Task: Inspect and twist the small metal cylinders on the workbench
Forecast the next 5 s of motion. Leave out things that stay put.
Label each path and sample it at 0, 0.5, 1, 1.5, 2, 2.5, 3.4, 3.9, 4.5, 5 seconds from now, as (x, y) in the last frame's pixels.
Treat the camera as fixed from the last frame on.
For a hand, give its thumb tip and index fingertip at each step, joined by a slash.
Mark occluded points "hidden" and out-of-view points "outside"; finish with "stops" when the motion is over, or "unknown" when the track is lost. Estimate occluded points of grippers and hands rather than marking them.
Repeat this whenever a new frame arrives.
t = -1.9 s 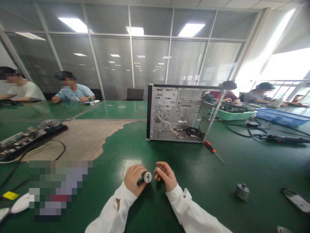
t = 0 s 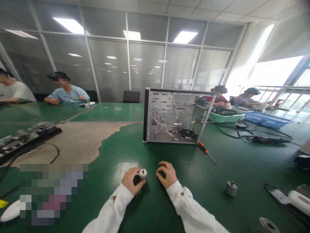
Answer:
small silver metal cylinder: (143, 175) (143, 176) (143, 176) (151, 182) (223, 200) hidden hidden hidden hidden outside
left hand: (144, 181)/(143, 172) (133, 181)/(141, 169) (133, 181)/(141, 170) (136, 183)/(143, 173) (137, 180)/(143, 172) (138, 180)/(143, 172) stops
right hand: (159, 174)/(158, 173) (167, 164)/(166, 161) (166, 164)/(165, 162) (151, 192)/(150, 173) (222, 206)/(216, 195) (219, 201)/(209, 181) (228, 189)/(221, 185) (257, 203)/(250, 199) (260, 221)/(260, 204) outside/(280, 224)

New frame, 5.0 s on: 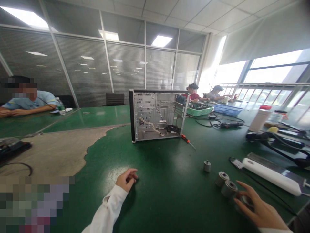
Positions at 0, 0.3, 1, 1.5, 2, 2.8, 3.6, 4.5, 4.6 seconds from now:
small silver metal cylinder: (246, 204) (219, 204) (136, 177) (136, 175) (139, 176) (140, 178) (143, 176) (134, 170) (133, 170)
left hand: (133, 180)/(137, 172) (133, 179)/(136, 172) (132, 179)/(134, 168) (137, 181)/(138, 173) (140, 179)/(137, 171) (136, 172)/(136, 173) (140, 174)/(144, 177) (137, 174)/(129, 167) (137, 176)/(128, 166)
right hand: (237, 199)/(237, 182) (214, 204)/(210, 184) (150, 165)/(149, 161) (149, 166)/(148, 163) (148, 167)/(147, 165) (145, 187)/(142, 170) (145, 184)/(145, 169) (147, 177)/(146, 166) (146, 177)/(146, 166)

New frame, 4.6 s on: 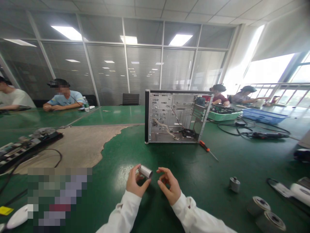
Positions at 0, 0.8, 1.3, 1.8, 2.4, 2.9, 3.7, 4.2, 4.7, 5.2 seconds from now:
small silver metal cylinder: (145, 172) (150, 177) (148, 178) (150, 179) (149, 177) (147, 175) (146, 175) (165, 197) hidden hidden
tiny dark cap: hidden hidden hidden hidden (163, 169) (167, 174) stops
left hand: (149, 179)/(141, 166) (152, 185)/(149, 170) (151, 182)/(150, 173) (153, 186)/(151, 176) (150, 182)/(148, 173) (146, 184)/(145, 172) (145, 183)/(145, 170) (157, 195)/(160, 185) (155, 189)/(158, 183) (155, 188)/(157, 183)
right hand: (159, 182)/(159, 170) (160, 182)/(158, 173) (160, 179)/(157, 173) (159, 179)/(156, 173) (165, 171)/(163, 169) (179, 181)/(175, 173) (182, 181)/(178, 175) (168, 207)/(162, 189) unknown

